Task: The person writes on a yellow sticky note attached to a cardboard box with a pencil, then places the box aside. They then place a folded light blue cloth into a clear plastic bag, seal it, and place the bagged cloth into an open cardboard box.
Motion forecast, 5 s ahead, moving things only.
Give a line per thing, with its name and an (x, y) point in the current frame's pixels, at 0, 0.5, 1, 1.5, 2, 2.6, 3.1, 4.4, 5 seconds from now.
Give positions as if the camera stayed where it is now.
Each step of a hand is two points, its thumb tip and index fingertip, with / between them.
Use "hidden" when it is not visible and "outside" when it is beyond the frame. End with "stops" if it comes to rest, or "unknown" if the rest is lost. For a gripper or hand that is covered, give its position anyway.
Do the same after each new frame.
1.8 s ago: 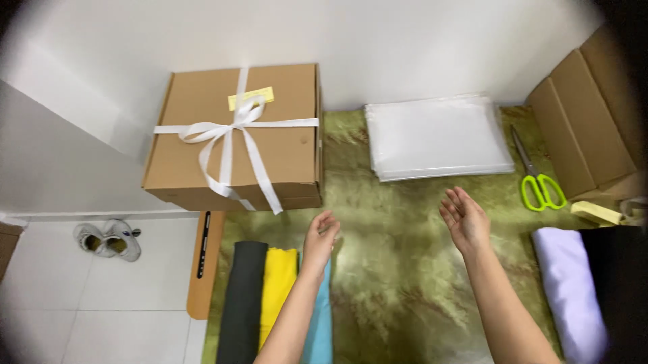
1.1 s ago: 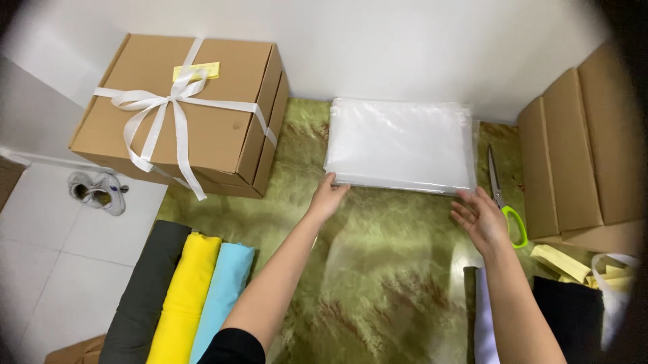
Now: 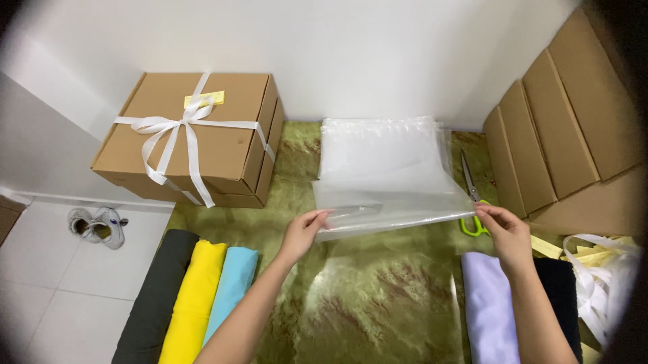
clear plastic zip bag: (393, 205) (409, 176) (386, 230) (379, 243) (381, 244) (380, 242) (379, 229) (377, 243) (390, 246)
left hand: (326, 214)/(333, 210) (317, 145)/(328, 137) (306, 241)/(311, 241) (320, 279)/(311, 258) (322, 279)/(320, 265) (437, 334)/(435, 316) (424, 286)/(424, 291) (417, 291)/(411, 293) (343, 297)/(337, 300)
right hand: (476, 211)/(477, 205) (520, 162)/(521, 160) (447, 201)/(463, 188) (418, 290)/(426, 270) (409, 299)/(419, 273) (463, 289)/(452, 283) (449, 279)/(443, 272) (449, 261)/(448, 261) (502, 259)/(495, 259)

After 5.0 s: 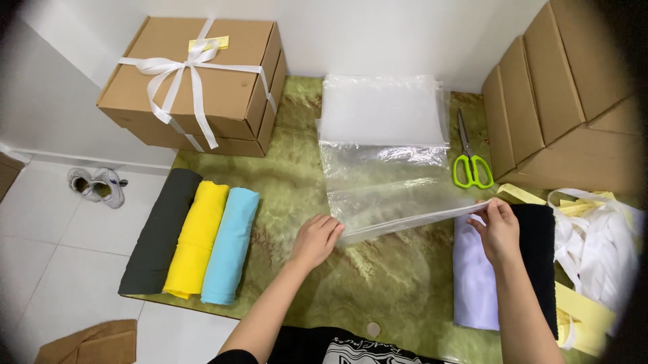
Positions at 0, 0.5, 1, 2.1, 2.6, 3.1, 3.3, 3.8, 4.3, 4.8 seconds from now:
clear plastic zip bag: (390, 182) (396, 184) (400, 190) (399, 128) (366, 144) (385, 175) (377, 177) (382, 180) stops
rolled light blue cloth: (230, 246) (230, 246) (230, 246) (230, 246) (230, 246) (230, 246) (234, 235) (250, 241) (341, 231) (399, 243)
left hand: (343, 227)/(337, 232) (379, 238)/(379, 237) (373, 226)/(370, 227) (365, 192)/(367, 193) (357, 206)/(355, 210) (302, 219)/(296, 210) (246, 223)/(227, 211) (263, 240)/(237, 223) (348, 229)/(338, 198) (399, 238)/(388, 207)
right hand: (493, 200)/(486, 200) (502, 204)/(495, 205) (448, 206)/(445, 213) (364, 169)/(379, 126) (349, 152)/(386, 106) (360, 235)/(368, 220) (357, 230)/(361, 203) (359, 259)/(357, 240) (380, 216)/(355, 208) (401, 224)/(401, 217)

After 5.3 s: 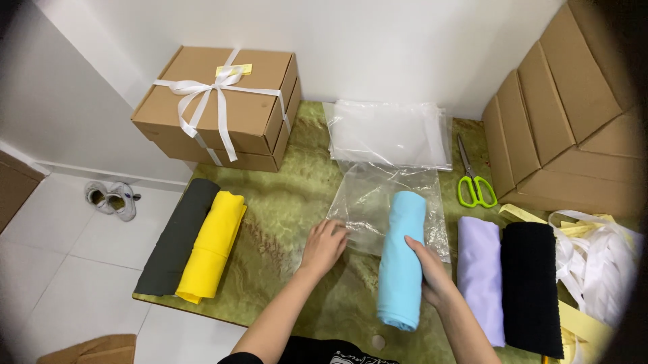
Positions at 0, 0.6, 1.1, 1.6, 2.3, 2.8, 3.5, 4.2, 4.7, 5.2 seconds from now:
clear plastic zip bag: (386, 184) (393, 194) (403, 216) (381, 211) (364, 180) (355, 189) (353, 213) (347, 206) (354, 203) (352, 211)
rolled light blue cloth: (403, 260) (426, 282) (407, 207) (379, 198) (350, 139) (347, 161) stops
left hand: (346, 239)/(348, 232) (361, 210)/(364, 209) (366, 246)/(367, 248) (323, 243)/(303, 235) (304, 234)/(305, 221) (314, 256)/(304, 242) (300, 272)/(292, 251) (340, 199)/(334, 177) (339, 207)/(336, 188) (322, 238)/(313, 220)
right hand: (406, 240)/(399, 243) (417, 257)/(407, 266) (406, 194)/(407, 205) (379, 198)/(381, 199) (352, 140)/(355, 141) (368, 180)/(389, 168) (396, 296)/(396, 313) (345, 197)/(344, 178) (337, 206)/(337, 190) (371, 231)/(372, 213)

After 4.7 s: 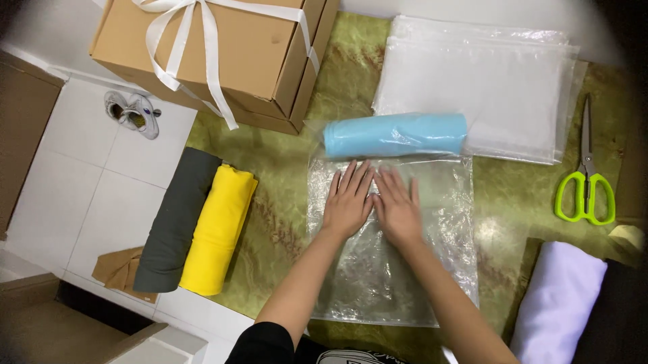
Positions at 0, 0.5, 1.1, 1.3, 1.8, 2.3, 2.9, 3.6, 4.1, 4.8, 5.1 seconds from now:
clear plastic zip bag: (395, 222) (390, 227) (390, 228) (392, 238) (392, 256) (389, 255) (390, 262) (387, 226) (379, 237) (379, 221) (383, 187)
rolled light blue cloth: (395, 135) (395, 135) (395, 135) (395, 135) (395, 135) (395, 135) (395, 135) (395, 135) (395, 135) (395, 135) (388, 147)
left hand: (373, 196)/(373, 170) (346, 239)/(337, 212) (297, 291)/(300, 264) (316, 329)/(310, 283) (327, 291)/(328, 281) (326, 268)/(331, 274) (344, 280)/(348, 291) (301, 273)/(308, 283) (296, 227)/(296, 215) (302, 198)/(303, 196) (282, 146)/(286, 159)
right hand: (371, 196)/(373, 172) (412, 240)/(418, 216) (438, 288)/(444, 267) (381, 309)/(378, 286) (331, 299)/(326, 288) (329, 270)/(334, 271) (349, 284)/(352, 287) (488, 307)/(487, 299) (477, 249)/(480, 239) (468, 210)/(468, 213) (519, 172)/(503, 184)

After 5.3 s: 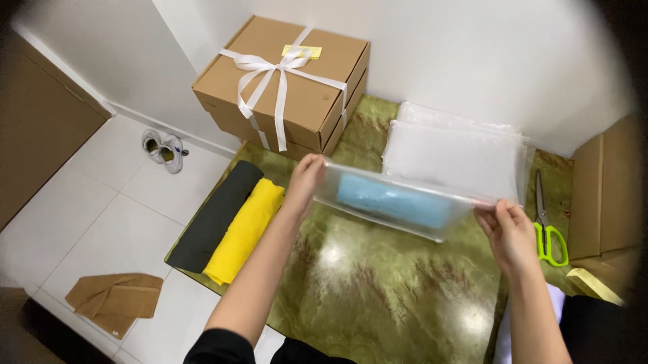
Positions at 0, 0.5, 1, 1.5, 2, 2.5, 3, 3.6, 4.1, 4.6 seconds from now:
clear plastic zip bag: (393, 200) (372, 277) (363, 283) (366, 288) (365, 291) (359, 304) (351, 304) (359, 301) (399, 286) (381, 301)
rolled light blue cloth: (393, 201) (379, 239) (374, 251) (374, 255) (370, 263) (366, 289) (359, 289) (365, 286) (408, 273) (389, 290)
left hand: (322, 157)/(327, 167) (294, 275)/(273, 295) (313, 239)/(304, 230) (322, 234)/(315, 236) (317, 235)/(305, 238) (316, 262)/(312, 261) (308, 261)/(298, 255) (316, 259)/(310, 259) (353, 250)/(345, 252) (344, 265)/(336, 269)
right hand: (498, 204)/(489, 205) (448, 306)/(447, 305) (439, 264)/(436, 260) (431, 260)/(448, 249) (422, 267)/(422, 264) (428, 287)/(415, 288) (421, 288)/(425, 284) (425, 283)/(421, 301) (475, 266)/(466, 278) (442, 276)/(442, 282)

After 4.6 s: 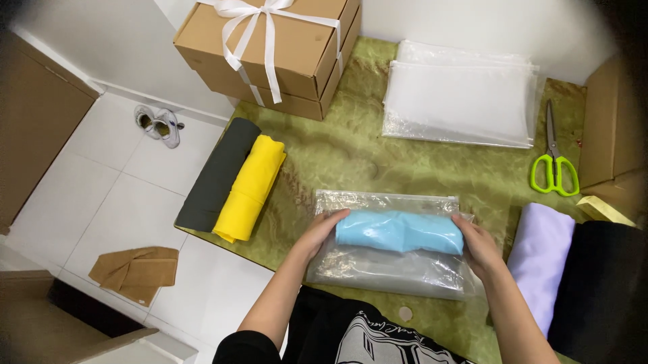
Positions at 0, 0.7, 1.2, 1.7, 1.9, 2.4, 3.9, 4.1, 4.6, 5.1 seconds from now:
clear plastic zip bag: (392, 244) (386, 243) (388, 241) (387, 242) (388, 241) (385, 239) stops
rolled light blue cloth: (399, 233) (389, 241) (388, 247) (389, 251) (391, 248) (386, 241) stops
left hand: (353, 211)/(345, 218) (343, 214)/(339, 217) (344, 214)/(338, 216) (343, 212)/(337, 213) (326, 198)/(330, 207) (326, 201)/(327, 201) (434, 205)/(432, 205) (448, 222)/(447, 218) (447, 220)/(445, 220) (446, 204)/(442, 198)
right hand: (451, 215)/(452, 222) (439, 223)/(441, 232) (441, 230)/(444, 239) (444, 224)/(442, 220) (451, 220)/(449, 215) (343, 193)/(339, 190) (455, 265)/(450, 270) (453, 278)/(447, 279) (450, 288)/(448, 286) (447, 293)/(448, 284)

